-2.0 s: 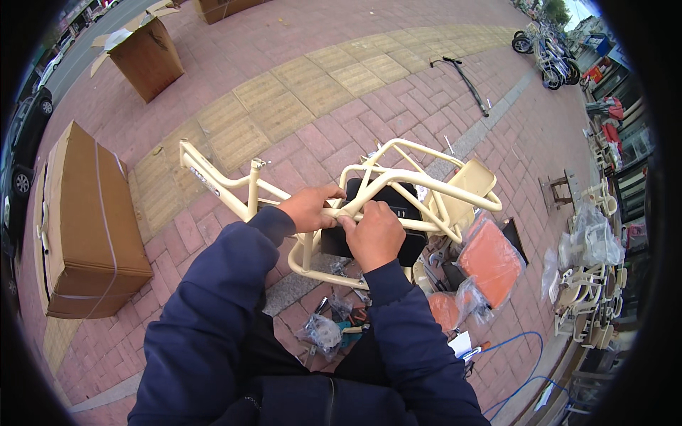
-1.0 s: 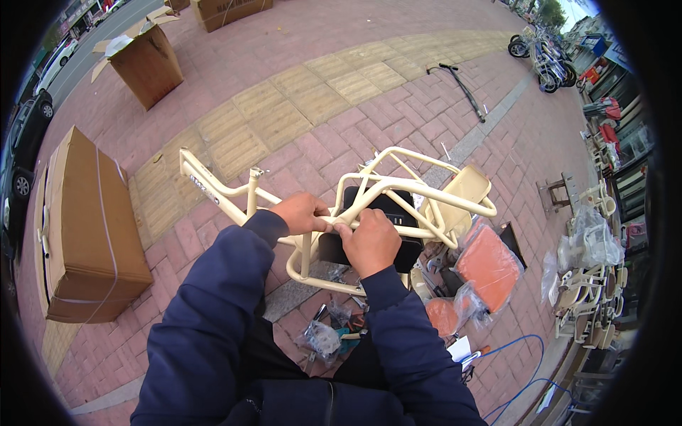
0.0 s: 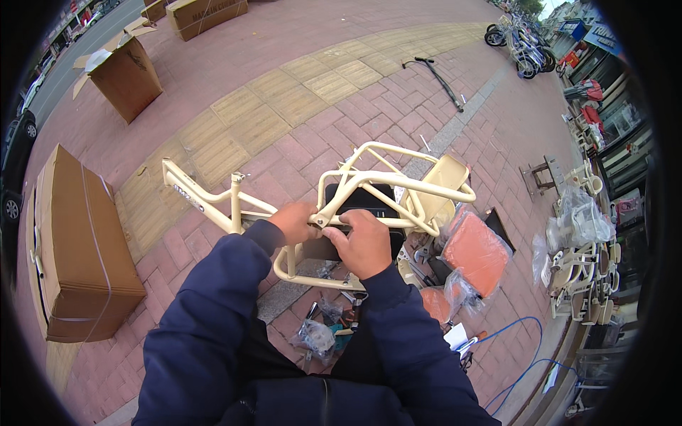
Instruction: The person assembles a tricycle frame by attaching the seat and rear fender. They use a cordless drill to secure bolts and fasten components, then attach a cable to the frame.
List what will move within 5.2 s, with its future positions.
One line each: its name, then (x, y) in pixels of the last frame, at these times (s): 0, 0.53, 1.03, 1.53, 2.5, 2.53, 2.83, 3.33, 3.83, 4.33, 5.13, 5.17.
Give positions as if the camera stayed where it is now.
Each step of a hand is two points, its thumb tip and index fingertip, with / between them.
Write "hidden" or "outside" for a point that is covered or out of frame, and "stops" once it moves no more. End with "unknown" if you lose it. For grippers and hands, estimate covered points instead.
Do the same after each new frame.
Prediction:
cream tricycle frame with seat and black tray: (341, 216) (347, 221) (334, 228) (333, 242) (342, 247) (341, 246) (338, 250) (352, 258) (352, 257) (344, 242) (362, 250) (362, 248)
left hand: (320, 234)/(316, 221) (327, 253)/(320, 238) (283, 241)/(282, 225) (257, 254)/(257, 233) (311, 245)/(304, 232) (308, 246)/(301, 233) (299, 246)/(295, 240) (364, 321)/(359, 295) (336, 310)/(338, 295) (314, 269)/(316, 245) (322, 288)/(321, 262) (323, 286)/(320, 261)
right hand: (334, 228)/(348, 221) (458, 210)/(461, 213) (421, 271)/(417, 262) (415, 270)/(402, 266) (388, 305)/(383, 299) (387, 306)/(383, 300) (386, 303)/(380, 297) (394, 276)/(371, 294) (394, 270)/(398, 283) (323, 307)/(323, 290) (335, 305)/(330, 303) (336, 306)/(333, 305)

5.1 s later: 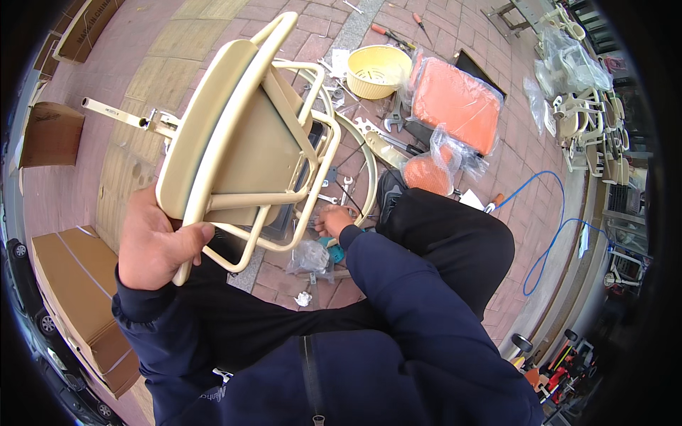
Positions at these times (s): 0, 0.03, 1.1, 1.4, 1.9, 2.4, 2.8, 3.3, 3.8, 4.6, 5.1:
cream tricycle frame with seat and black tray: (250, 154) (249, 151) (230, 162) (235, 167) (248, 151) (278, 168) (290, 189) stops
left hand: (211, 229)/(209, 195) (209, 226)/(206, 193) (162, 266)/(112, 226) (150, 265)/(111, 225) (184, 259)/(139, 220) (293, 269)/(287, 233) (318, 270)/(308, 243) (311, 269)/(306, 244) (312, 269)/(304, 245) (312, 272)/(304, 242) (313, 270)/(302, 250)
right hand: (318, 215)/(313, 215) (321, 215)/(319, 215) (329, 199)/(331, 193) (323, 199)/(321, 194) (314, 200)/(317, 197) (328, 204)/(328, 203) (328, 190)/(324, 183) (323, 186)/(317, 182) (321, 182)/(318, 185) (319, 180)/(319, 181) (316, 185)/(313, 180)

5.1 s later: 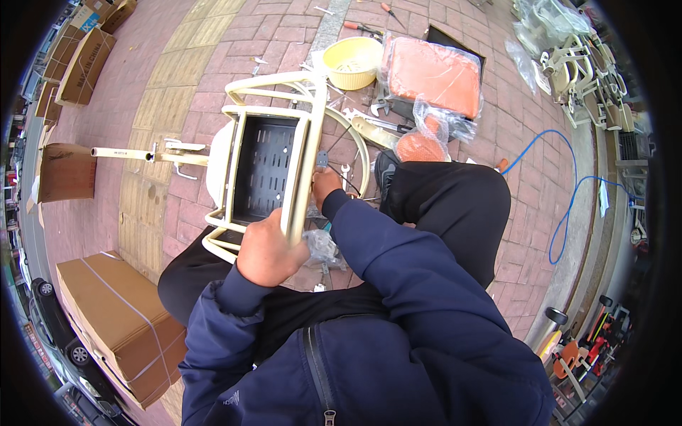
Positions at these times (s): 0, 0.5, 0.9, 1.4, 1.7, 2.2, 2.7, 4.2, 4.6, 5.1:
cream tricycle frame with seat and black tray: (266, 168) (269, 168) (261, 171) (243, 180) (242, 185) (238, 190) (236, 188) (243, 171) stops
left hand: (302, 241)/(290, 223) (302, 241)/(294, 223) (308, 243)/(297, 218) (326, 238)/(315, 214) (334, 231)/(324, 219) (335, 225)/(325, 215) (330, 235)/(318, 223) (55, 292)/(22, 259) (70, 308)/(42, 288) (38, 259)/(17, 226)
right hand: (314, 177)/(312, 173) (323, 175)/(319, 171) (320, 176)/(318, 181) (332, 178)/(326, 178) (335, 182)/(329, 181) (335, 184)/(329, 182) (349, 165)/(343, 163) (319, 85)/(310, 80) (306, 90)/(301, 88) (312, 90)/(306, 85)

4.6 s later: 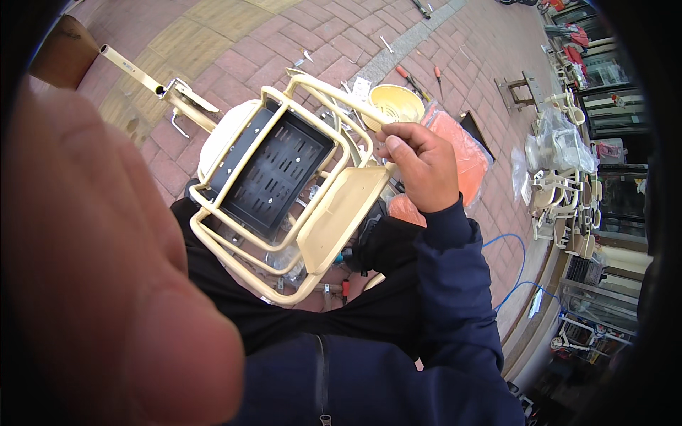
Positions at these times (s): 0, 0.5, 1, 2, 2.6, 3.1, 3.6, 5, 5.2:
cream tricycle frame with seat and black tray: (277, 174) (276, 172) (285, 169) stops
right hand: (393, 139)/(384, 131) (396, 141)/(388, 130) (409, 146)/(401, 131) (400, 164)/(396, 154) (399, 165)/(395, 155) stops

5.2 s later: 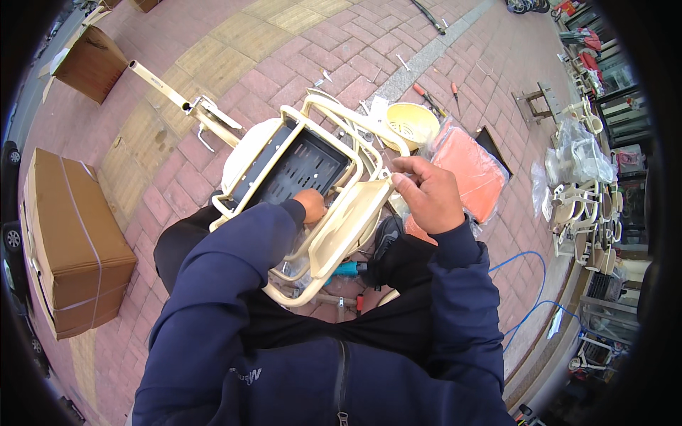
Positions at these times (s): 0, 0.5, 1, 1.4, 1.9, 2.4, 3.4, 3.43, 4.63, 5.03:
cream tricycle frame with seat and black tray: (298, 179) (303, 183) (295, 190) (299, 165) (269, 148) (294, 156) (280, 149) (279, 149) (276, 143) (271, 145)
teal cordless drill: (348, 268) (348, 268) (348, 268) (348, 268) (348, 268) (348, 268) (348, 268) (348, 268) (340, 304) (357, 282)
left hand: (324, 210)/(318, 213) (319, 222)/(296, 227) (313, 280)/(297, 270) (284, 178)/(263, 182) (233, 73)/(219, 72) (300, 66)/(278, 60) (282, 208)/(267, 195) (282, 210)/(269, 196) (275, 199)/(287, 193) (278, 193)/(291, 184)
right hand: (399, 178)/(399, 164) (376, 206)/(383, 207) (387, 178)/(372, 186) (399, 126)/(374, 121) (390, 105)/(360, 92) (400, 126)/(388, 124) (383, 185)/(389, 184) (371, 208)/(379, 206) (358, 312)/(361, 298) (361, 301)/(361, 280)

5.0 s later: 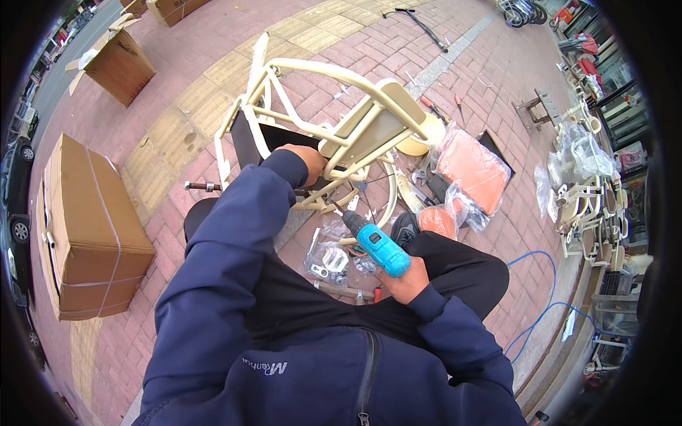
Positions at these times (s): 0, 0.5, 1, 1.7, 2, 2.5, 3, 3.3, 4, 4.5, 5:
cream tricycle frame with seat and black tray: (304, 135) (305, 135) (305, 133) (305, 132) (305, 131) (304, 132) (303, 132) (302, 130) (279, 152) (265, 185) (269, 186)
teal cordless drill: (379, 247) (373, 247) (359, 258) (358, 259) (358, 260) (361, 258) (360, 257) (360, 257) (469, 209) (436, 182) (412, 173)
left hand: (308, 175)/(319, 171) (308, 176)/(319, 169) (306, 174)/(316, 171) (306, 175)/(317, 171) (305, 176)/(316, 170) (304, 176)/(313, 171) (303, 176)/(311, 172) (305, 178)/(311, 173) (277, 198)/(277, 193) (264, 244)/(261, 235) (292, 314)/(297, 307)
right hand: (382, 273)/(382, 253) (372, 267)/(378, 245) (371, 267)/(374, 244) (355, 273)/(366, 253) (357, 272)/(367, 257) (357, 270)/(360, 249) (357, 269)/(360, 250) (359, 268)/(361, 248) (457, 245)/(434, 210) (424, 195)/(415, 185) (401, 188)/(394, 180)

